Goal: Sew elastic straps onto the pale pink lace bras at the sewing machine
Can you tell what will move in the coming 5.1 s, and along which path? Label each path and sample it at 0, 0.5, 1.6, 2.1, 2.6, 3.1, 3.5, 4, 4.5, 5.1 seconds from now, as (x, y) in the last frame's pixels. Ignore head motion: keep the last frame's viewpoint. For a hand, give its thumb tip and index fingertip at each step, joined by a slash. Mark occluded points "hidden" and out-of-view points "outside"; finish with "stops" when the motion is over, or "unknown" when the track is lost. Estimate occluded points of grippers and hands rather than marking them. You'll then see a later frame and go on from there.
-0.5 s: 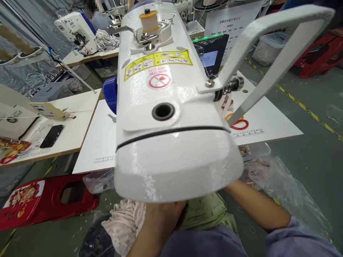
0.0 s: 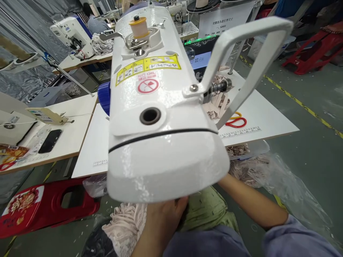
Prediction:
pale pink lace bra: hidden (177, 186) (189, 191) (189, 187) (193, 187) (185, 191) (187, 189) (183, 198) (180, 193) (177, 195)
red and yellow scissors: (233, 121) (233, 121) (233, 121) (233, 121) (233, 121) (239, 153) (192, 221) (195, 225) (182, 221) (219, 174)
left hand: (179, 191)/(178, 171) (181, 191)/(165, 172) (187, 195)/(186, 206) (182, 193)/(186, 205) (184, 188)/(181, 202) (172, 189)/(176, 195) (178, 190)/(180, 202) (173, 195)/(176, 203) (171, 191)/(173, 205) (164, 191)/(165, 201)

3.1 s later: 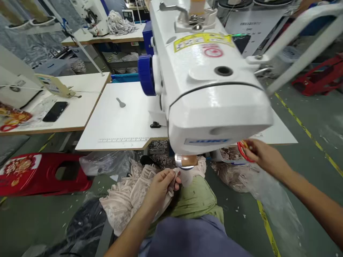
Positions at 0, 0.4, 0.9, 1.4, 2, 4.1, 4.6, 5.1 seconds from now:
pale pink lace bra: (189, 173) (190, 173) (188, 180) (187, 175) (186, 176) (150, 184) (160, 181) (169, 179)
red and yellow scissors: (244, 149) (202, 190) (204, 195) (192, 191) (226, 162) hidden (247, 122) (247, 122)
left hand: (178, 169)/(178, 177) (183, 171)/(182, 183) (177, 175)/(177, 183) (176, 171)/(174, 185) (171, 169)/(168, 180) (184, 177)/(184, 160) stops
right hand: (242, 149)/(239, 147) (207, 195)/(199, 184) (211, 198)/(201, 189) (198, 197)/(190, 184) (225, 161)/(222, 154) unknown

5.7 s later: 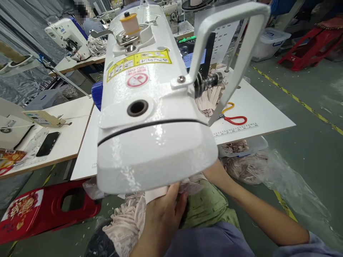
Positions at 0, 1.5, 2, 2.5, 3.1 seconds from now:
pale pink lace bra: (174, 188) (213, 162) (197, 168) (197, 168) hidden
pale pink lace bra: hidden (146, 221) (146, 226) (222, 223) (212, 196)
left hand: (181, 192)/(179, 172) (184, 184)/(185, 172) outside (197, 189)/(199, 194) (202, 193)/(201, 201)
right hand: (190, 155)/(186, 154) (244, 153)/(252, 148) (163, 238)/(154, 221) unknown

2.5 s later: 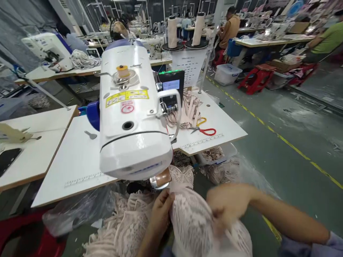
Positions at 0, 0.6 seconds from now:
pale pink lace bra: (198, 221) (191, 199)
left hand: (177, 192)/(180, 198) (181, 195)/(182, 205)

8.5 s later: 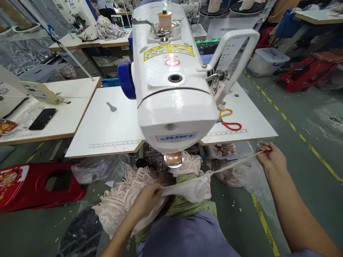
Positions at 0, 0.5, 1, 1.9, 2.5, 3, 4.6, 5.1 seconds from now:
pale pink lace bra: (192, 188) (182, 185) (186, 191) (184, 197) (181, 194) (184, 187) (184, 178) (182, 178)
pale pink elastic strap: (236, 163) (182, 172) (180, 181) (175, 189) (175, 181) (179, 175) (179, 159) hidden
left hand: (163, 188)/(162, 195) (174, 175)/(179, 174) (177, 182)/(176, 190) (170, 185)/(172, 191) (173, 177)/(176, 181) (172, 179)/(176, 180) (168, 167)/(176, 159) unknown
right hand: (264, 131)/(270, 143) (185, 177)/(185, 177) (181, 182)/(180, 185) (178, 194)/(178, 201) (179, 185)/(173, 189) (183, 169)/(181, 174) (180, 157)/(182, 161) unknown

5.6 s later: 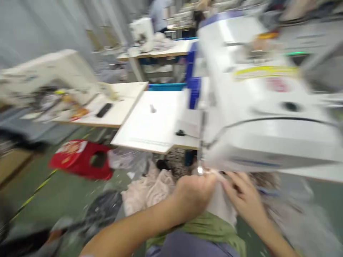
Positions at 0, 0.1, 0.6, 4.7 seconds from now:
pale pink lace bra: (220, 200) (228, 199) (231, 197) hidden
left hand: (212, 184)/(213, 181) (212, 183)/(218, 177) (211, 180)/(218, 174) unknown
right hand: (214, 177)/(208, 174) (231, 177)/(222, 172) (226, 170)/(216, 162) unknown

